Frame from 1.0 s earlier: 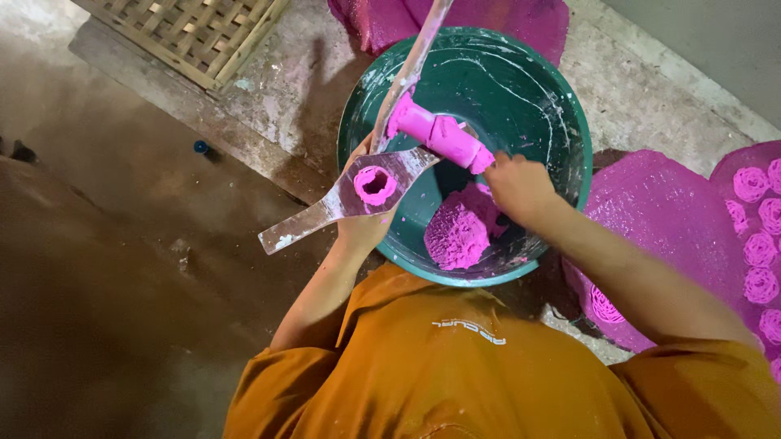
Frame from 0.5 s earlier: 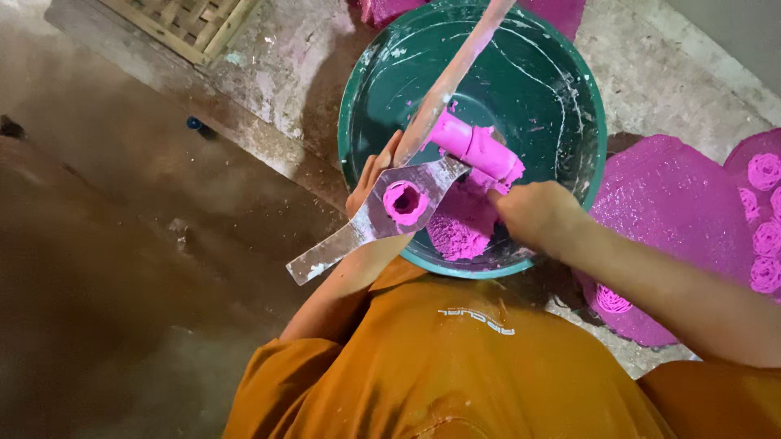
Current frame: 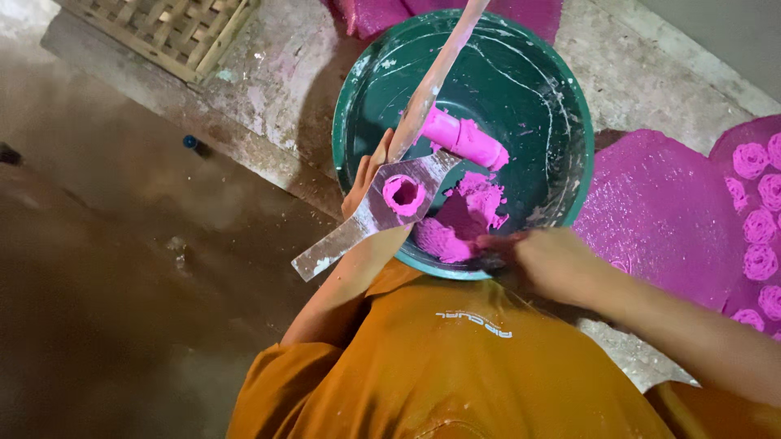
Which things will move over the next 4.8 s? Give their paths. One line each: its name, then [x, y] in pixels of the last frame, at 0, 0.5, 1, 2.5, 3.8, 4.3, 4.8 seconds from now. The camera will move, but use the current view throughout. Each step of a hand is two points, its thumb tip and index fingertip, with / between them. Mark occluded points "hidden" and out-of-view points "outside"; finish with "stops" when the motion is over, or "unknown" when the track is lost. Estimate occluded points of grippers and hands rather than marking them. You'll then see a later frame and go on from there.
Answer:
wooden dough press: [412, 168] [465, 193] [445, 177] [436, 123] [643, 344] [770, 349] [780, 374]
metal spoon: [478, 245] [539, 205] [515, 221] [486, 196] [502, 258] stops
round purple mesh mat: [653, 226] [653, 226] [653, 226] [653, 226] [653, 226] [619, 232] [640, 262]
left hand: [412, 186]/[395, 143] [448, 214]/[456, 160] [445, 197]/[454, 158] [449, 160]/[421, 80] [610, 363]/[623, 340] [569, 229]/[546, 186] [555, 290]/[563, 255]
right hand: [516, 274]/[496, 252] [560, 224]/[564, 214] [587, 254]/[588, 241] [499, 210]/[498, 178] [681, 404]/[772, 365] [711, 417]/[701, 362] [724, 431]/[711, 383]

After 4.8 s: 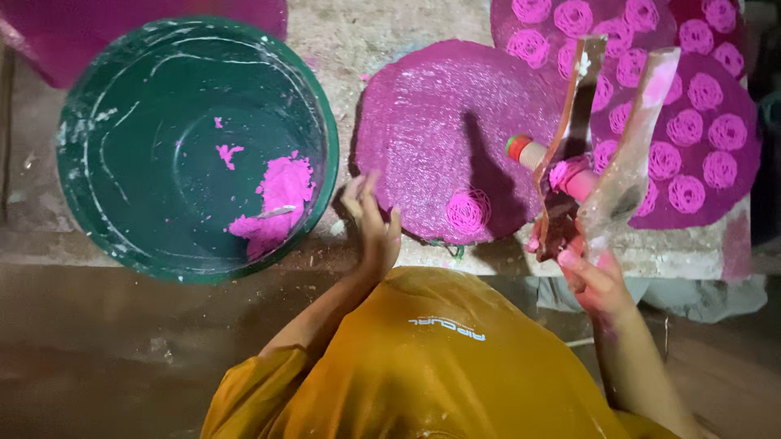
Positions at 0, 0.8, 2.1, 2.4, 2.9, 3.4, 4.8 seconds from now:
wooden dough press: [592, 177] [625, 212] [557, 171] [460, 219] [447, 167] [441, 159] [526, 133]
round purple mesh mat: [454, 141] [460, 144] [453, 143] [460, 134] [460, 134] [460, 134] [463, 156]
left hand: [396, 209]/[376, 174] [439, 209]/[444, 205] [384, 215]/[361, 206] [335, 138]/[405, 111] [348, 103]/[366, 106] [340, 93]/[360, 100] [403, 209]/[354, 171]
right hand: [567, 257]/[552, 218] [580, 288]/[574, 244] [541, 252]/[525, 220] [519, 238]/[479, 252] [494, 198]/[496, 219] [487, 189]/[495, 212] [575, 187]/[532, 186]

